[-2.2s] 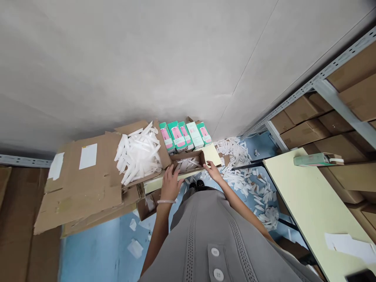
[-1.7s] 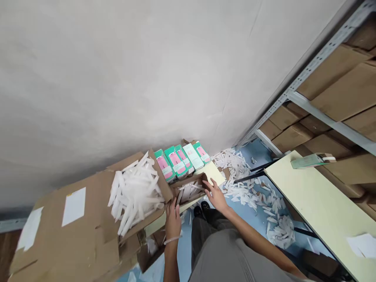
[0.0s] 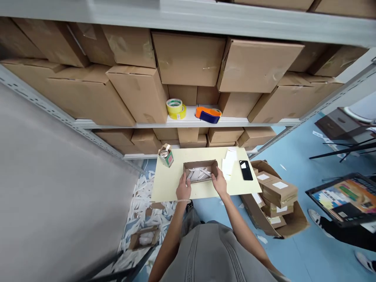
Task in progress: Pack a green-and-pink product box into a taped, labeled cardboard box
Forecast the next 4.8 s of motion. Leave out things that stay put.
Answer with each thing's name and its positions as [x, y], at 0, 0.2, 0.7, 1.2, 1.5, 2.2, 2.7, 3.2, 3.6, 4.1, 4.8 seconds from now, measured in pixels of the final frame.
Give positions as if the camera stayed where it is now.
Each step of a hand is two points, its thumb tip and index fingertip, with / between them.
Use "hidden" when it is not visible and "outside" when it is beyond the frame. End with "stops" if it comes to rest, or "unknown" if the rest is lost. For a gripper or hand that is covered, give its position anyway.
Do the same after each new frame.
small brown cardboard box: [200, 172] [202, 163] [201, 161] [201, 162] [201, 163] [202, 162] [208, 162] stops
green-and-pink product box: [166, 156] [166, 156] [166, 156] [166, 156] [168, 155] [179, 157] [190, 159] [201, 155] [201, 154] [203, 159] [204, 163]
left hand: [188, 179]/[186, 172] [190, 170]/[188, 163] [190, 169]/[187, 163] [177, 160]/[173, 153] [173, 155]/[161, 144] unknown
right hand: [214, 174]/[216, 166] [214, 167]/[217, 161] [213, 164]/[216, 157] [213, 164]/[216, 157] [213, 165]/[215, 158] [211, 166]/[214, 156] [203, 155]/[205, 150] [213, 154]/[214, 149] [213, 148]/[214, 144] [214, 153]/[215, 148] [214, 161]/[215, 158]

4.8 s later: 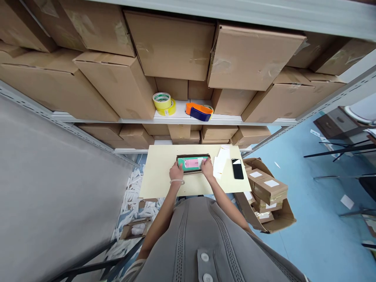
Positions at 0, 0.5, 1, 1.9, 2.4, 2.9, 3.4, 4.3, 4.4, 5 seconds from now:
left hand: [180, 165]/[180, 163] [182, 167]/[179, 161] [181, 168]/[181, 160] [181, 175]/[184, 175] [183, 175]/[183, 176] [184, 172]/[182, 173] [183, 166]/[181, 168] [181, 165]/[185, 156] [180, 167]/[186, 159] [185, 169]/[184, 161]
right hand: [204, 161]/[206, 158] [204, 163]/[206, 159] [205, 161]/[207, 155] [208, 172]/[209, 162] [204, 172]/[202, 165] [204, 170]/[204, 168] [205, 164]/[205, 163] [207, 163]/[204, 153] [207, 167]/[204, 157] [201, 168]/[204, 159]

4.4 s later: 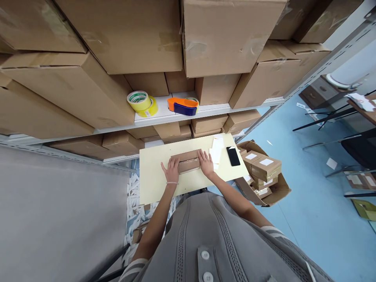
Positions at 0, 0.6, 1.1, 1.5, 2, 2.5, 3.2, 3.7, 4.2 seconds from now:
orange-and-blue tape dispenser: [183, 106] [183, 106] [183, 106] [181, 106] [193, 126] [196, 155] [195, 156] [187, 157] [186, 158]
left hand: [175, 167]/[180, 158] [181, 168]/[179, 159] [191, 168]/[187, 159] [189, 168]/[187, 158] [188, 169]/[188, 158] [187, 163]/[187, 157] [187, 157]/[188, 155] [166, 161]/[160, 163] [173, 162]/[170, 163]
right hand: [203, 161]/[198, 151] [197, 163]/[199, 154] [198, 161]/[199, 152] [189, 109]/[189, 104] [201, 116]/[201, 126] [202, 144]/[208, 152] [200, 145]/[206, 154] [191, 146]/[197, 156] [191, 146]/[197, 156]

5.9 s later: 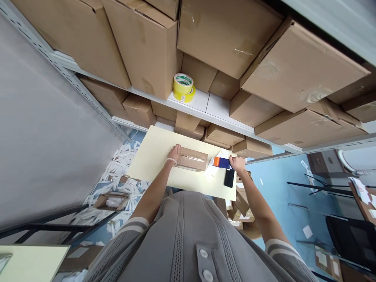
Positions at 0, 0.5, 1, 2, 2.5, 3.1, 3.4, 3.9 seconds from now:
small brown cardboard box: [192, 159] [192, 159] [192, 159] [192, 160] [190, 165] [189, 171] [188, 177] [189, 159]
orange-and-blue tape dispenser: [222, 163] [214, 163] [216, 176] [215, 180] stops
right hand: [230, 158]/[232, 164] [220, 155]/[221, 159] [224, 170]/[222, 178] unknown

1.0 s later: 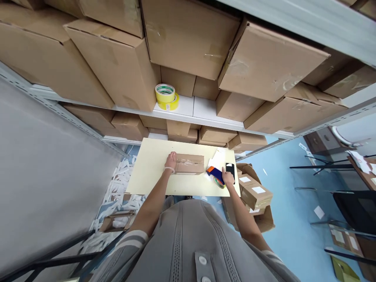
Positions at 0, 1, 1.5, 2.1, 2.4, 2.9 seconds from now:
small brown cardboard box: [189, 164] [189, 165] [188, 170] [188, 176] [187, 183] [186, 165]

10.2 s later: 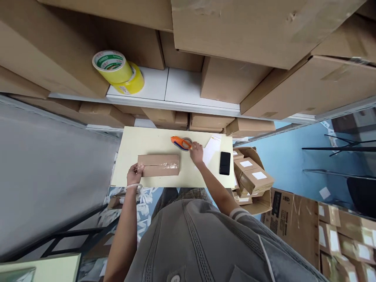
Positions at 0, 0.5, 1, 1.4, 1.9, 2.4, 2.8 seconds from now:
white label sheet: [211, 149] [210, 150] [205, 152] [172, 162] [138, 177] [134, 179] [133, 180]
left hand: [144, 166]/[140, 164] [144, 164]/[140, 163] [156, 162]/[155, 155] [167, 174]/[173, 162] [126, 185]/[138, 174] [119, 192]/[129, 184] [119, 193]/[125, 187]
right hand: [192, 149]/[191, 145] [207, 153]/[206, 150] [213, 161]/[214, 163] [172, 168]/[174, 170] [126, 189]/[134, 182] [127, 187]/[132, 182] [125, 187]/[130, 184]

